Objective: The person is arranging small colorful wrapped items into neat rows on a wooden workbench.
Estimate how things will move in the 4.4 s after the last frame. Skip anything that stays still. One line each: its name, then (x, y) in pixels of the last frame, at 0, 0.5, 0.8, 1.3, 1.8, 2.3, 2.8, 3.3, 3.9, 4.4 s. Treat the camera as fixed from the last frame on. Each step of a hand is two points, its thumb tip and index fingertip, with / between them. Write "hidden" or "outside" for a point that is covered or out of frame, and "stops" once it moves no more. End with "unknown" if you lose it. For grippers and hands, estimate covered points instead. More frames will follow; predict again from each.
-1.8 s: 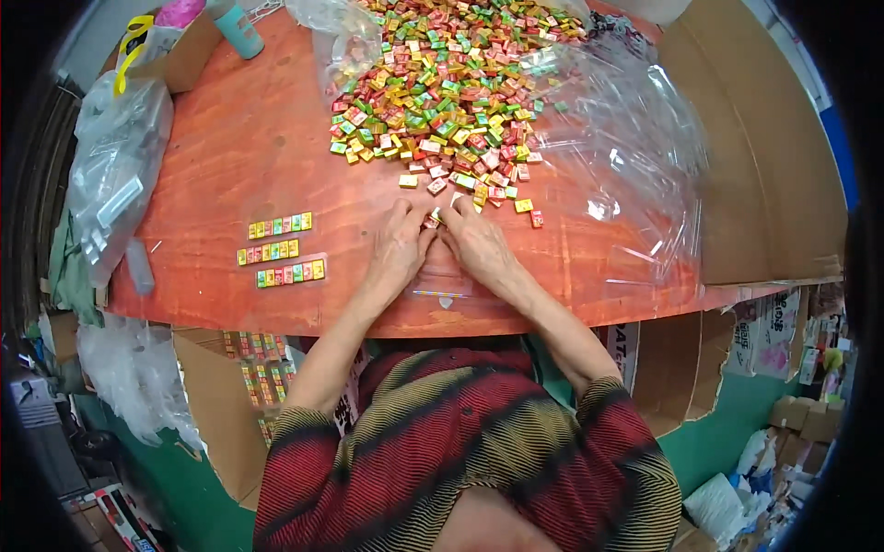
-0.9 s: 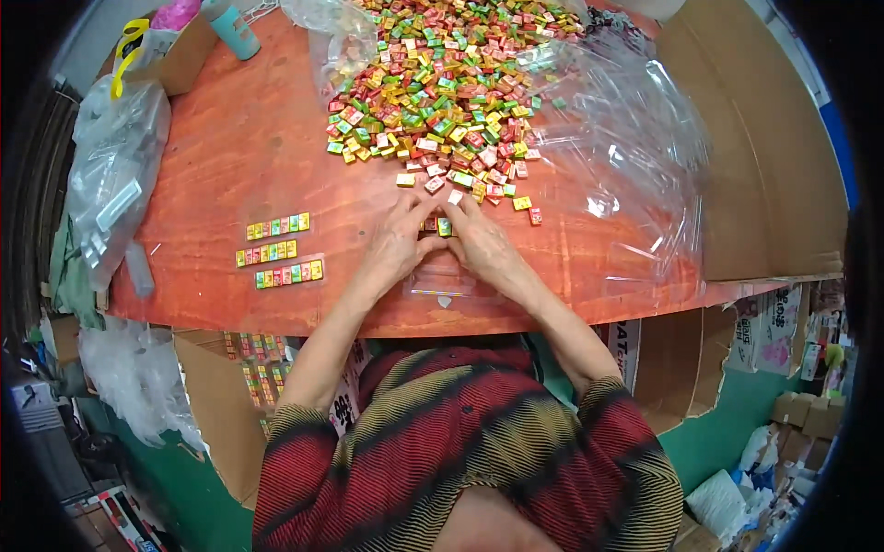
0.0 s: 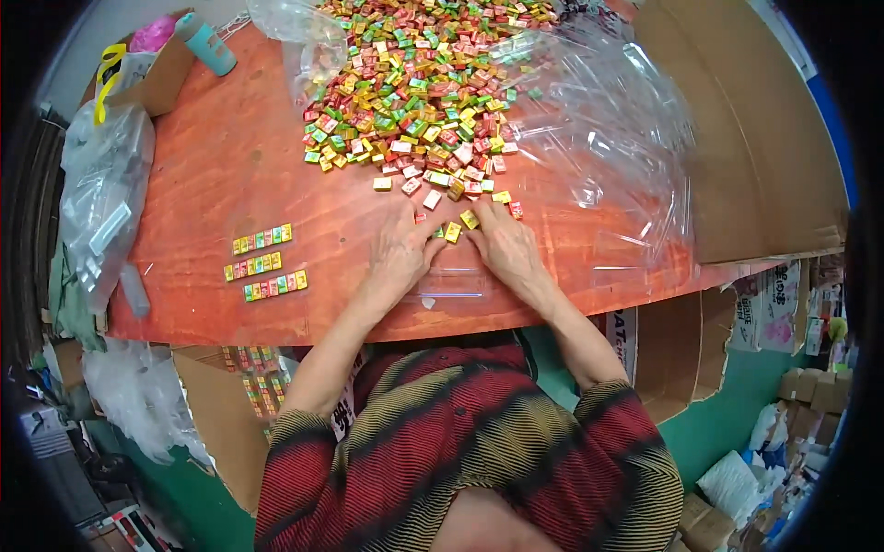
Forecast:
row of colorful wrapped candies: (443, 230) (448, 232) (451, 232) (451, 231) (438, 232) (435, 233) (430, 234) (425, 235) (437, 235) (448, 232)
yellow wrapped candy: (501, 197) (501, 199) (497, 204) (493, 201) (487, 213) (481, 224) (475, 237) hidden hidden (512, 217)
right hand: (471, 232)/(481, 215) (488, 233)/(496, 206) (505, 234)/(512, 216) (500, 211)/(505, 196) (459, 238)/(469, 222) (459, 240)/(460, 223) (499, 237)/(503, 218) (443, 255)/(443, 225) (464, 250)/(462, 221) (512, 226)/(516, 206)

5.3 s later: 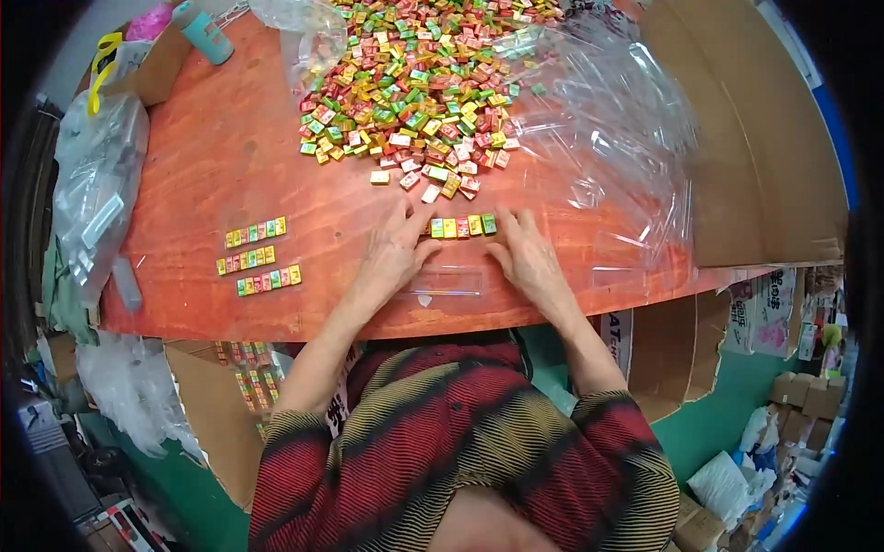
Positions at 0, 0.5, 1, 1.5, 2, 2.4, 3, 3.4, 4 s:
clear plastic tray: (443, 282) (443, 282) (429, 280) (413, 282) (305, 313) (256, 283) (234, 277) stops
row of colorful wrapped candies: (450, 228) (449, 225) (434, 280) (413, 282) (305, 313) (256, 283) (234, 277) stops
clear plastic tray: hidden hidden hidden hidden hidden hidden (609, 256) (571, 270) (497, 249)
left hand: (437, 247)/(436, 211) (441, 239)/(444, 210) (427, 300)/(418, 269) (436, 315)/(422, 268) (335, 310)/(305, 281) (275, 275)/(258, 244) (413, 277)/(407, 244) (446, 228)/(450, 212) (480, 285)/(487, 259)
right hand: (494, 249)/(501, 212) (465, 237)/(463, 208) (471, 307)/(468, 274) (439, 335)/(446, 273) (397, 314)/(383, 272) (514, 255)/(519, 223) (586, 267)/(585, 243) (537, 289)/(532, 269) (536, 224)/(536, 205)

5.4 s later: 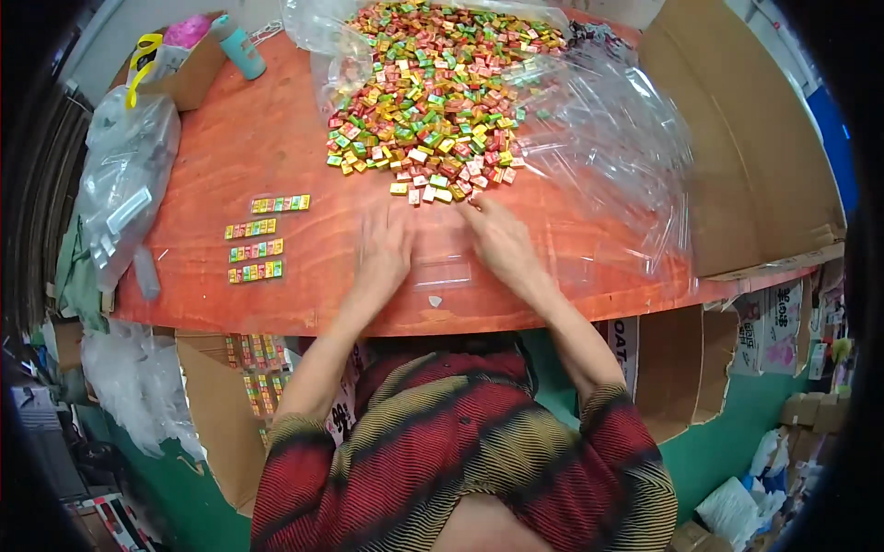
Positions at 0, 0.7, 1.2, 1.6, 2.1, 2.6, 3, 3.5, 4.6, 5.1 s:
row of colorful wrapped candies: hidden (418, 213) (432, 217) (443, 212) (444, 220) (458, 217) (457, 219) (456, 216) (454, 215) (448, 214)
left hand: (414, 236)/(411, 216) (419, 220)/(419, 202) (444, 231)/(437, 199) (446, 226)/(445, 200) (442, 233)/(446, 207) (456, 230)/(458, 210) (454, 235)/(456, 211) (455, 231)/(453, 210) (449, 230)/(449, 209) (447, 232)/(448, 208)
right hand: (470, 230)/(464, 209) (441, 216)/(436, 208) (452, 214)/(445, 199) (469, 208)/(463, 201) (467, 225)/(472, 215) (504, 216)/(495, 206) (484, 219)/(482, 214) (489, 222)/(495, 212) (479, 237)/(471, 207) (464, 231)/(461, 207)

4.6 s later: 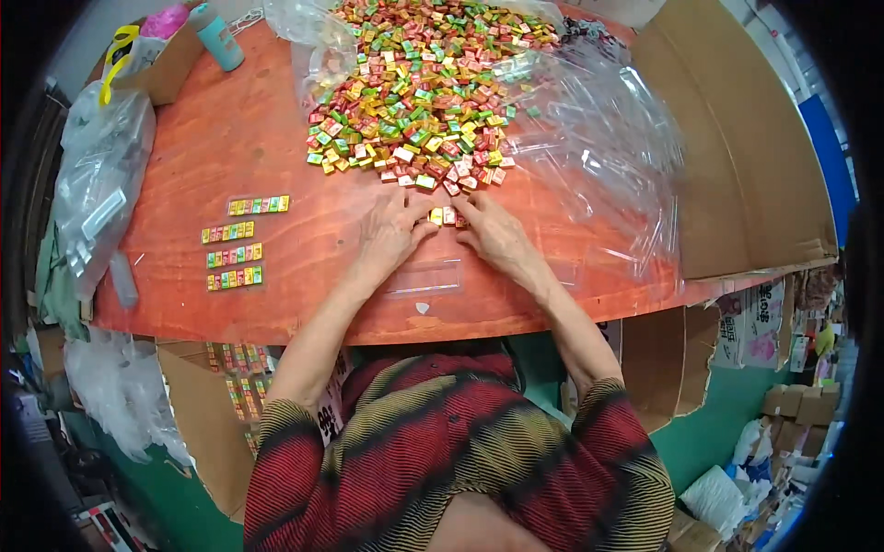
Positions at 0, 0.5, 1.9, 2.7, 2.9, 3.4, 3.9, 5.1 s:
clear plastic tray: (424, 279) (424, 279) (313, 301) (253, 302) stops
row of colorful wrapped candies: (441, 215) (434, 215) (313, 301) (251, 302) stops
clear plastic tray: (555, 272) (555, 272) hidden (422, 277) (411, 277) (417, 290) stops
left hand: (434, 230)/(434, 207) (432, 231)/(434, 206) (339, 302)/(335, 282) (412, 288)/(408, 264) (403, 293)/(399, 269) (395, 207)/(388, 177) (424, 215)/(426, 193) (398, 226)/(401, 196)
right hand: (465, 237)/(457, 205) (450, 230)/(446, 205) (470, 297)/(464, 277) (433, 302)/(437, 278) (433, 301)/(433, 282) (430, 210)/(422, 189) (456, 215)/(454, 208) (430, 242)/(432, 237)

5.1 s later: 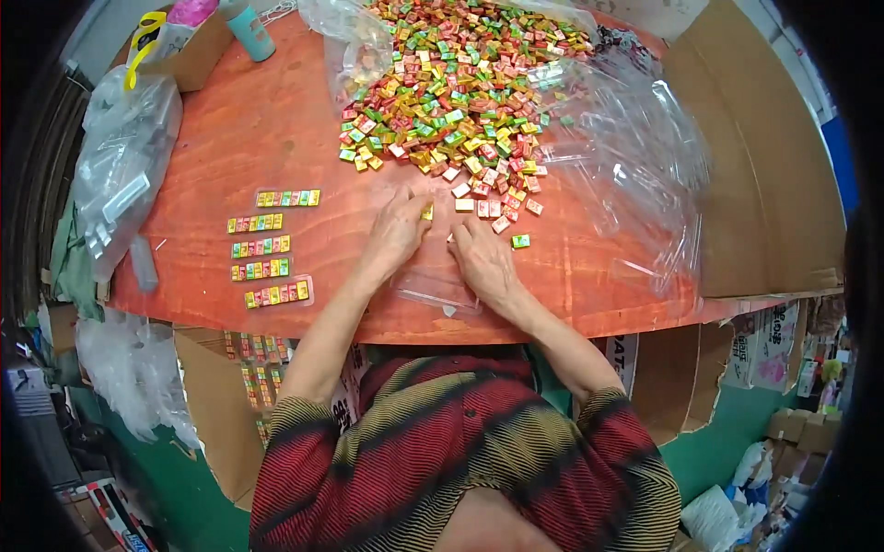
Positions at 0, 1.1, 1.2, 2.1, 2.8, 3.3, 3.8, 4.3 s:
row of colorful wrapped candies: (427, 213) (445, 233) (452, 233) (468, 238) (477, 242) (472, 241) stops
left hand: (428, 226)/(433, 197) (451, 249)/(455, 218) (459, 249)/(463, 220) (471, 254)/(473, 223) (470, 255)/(477, 229) (458, 255)/(462, 219) (448, 250)/(454, 220) (442, 246)/(447, 222)
right hand: (459, 245)/(462, 240) (497, 239)/(490, 224) (508, 241)/(504, 229) (499, 254)/(504, 227) (495, 263)/(498, 240) (506, 232)/(509, 210) (511, 221)/(514, 207) (498, 227)/(502, 214)

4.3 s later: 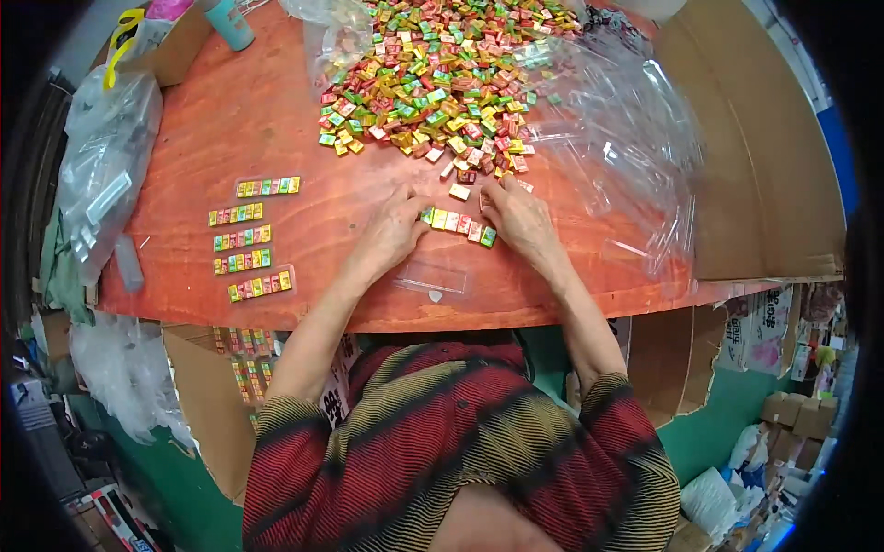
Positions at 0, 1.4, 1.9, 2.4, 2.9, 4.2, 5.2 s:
clear plastic tray: (431, 277) (431, 277) (431, 277) (431, 277) (415, 271) (416, 269) (417, 260)
row of colorful wrapped candies: (456, 224) (447, 221) (446, 221) (446, 217) (423, 271) (418, 271) (418, 262)
left hand: (427, 229)/(432, 205) (412, 232)/(417, 200) (409, 227)/(413, 192) (436, 227)/(445, 205) (419, 294)/(412, 254) (436, 307)/(433, 257) (434, 300)/(422, 252)
right hand: (485, 209)/(489, 195) (470, 244)/(469, 216) (470, 241)/(472, 215) (459, 235)/(454, 204) (456, 297)/(457, 265) (455, 293)/(456, 272) (440, 300)/(441, 254)

